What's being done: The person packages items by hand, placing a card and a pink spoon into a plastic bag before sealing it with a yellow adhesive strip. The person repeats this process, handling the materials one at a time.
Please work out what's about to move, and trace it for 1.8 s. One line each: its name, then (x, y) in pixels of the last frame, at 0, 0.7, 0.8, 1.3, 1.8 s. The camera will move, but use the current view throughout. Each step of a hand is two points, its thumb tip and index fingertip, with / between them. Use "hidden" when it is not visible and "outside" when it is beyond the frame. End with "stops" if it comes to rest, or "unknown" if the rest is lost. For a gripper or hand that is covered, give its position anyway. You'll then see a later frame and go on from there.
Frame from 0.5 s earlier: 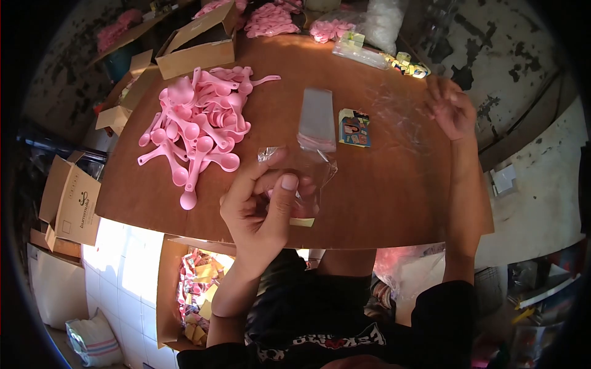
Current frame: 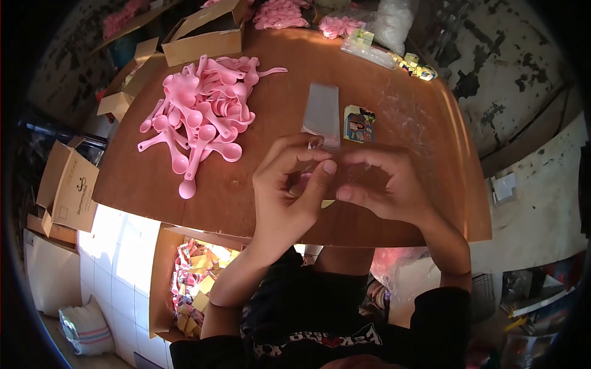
clear plastic bag with yellow card and pink spoon: (326, 181) (316, 188) (317, 188) (320, 192) (317, 193)
left hand: (329, 167)/(324, 152) (312, 171)/(314, 155) (308, 168)/(312, 155) (298, 168)/(307, 162) (307, 180)/(310, 167)
right hand: (348, 182)/(344, 165) (346, 173)/(339, 162) (347, 171)/(340, 160) (352, 168)/(345, 160) (346, 182)/(341, 172)

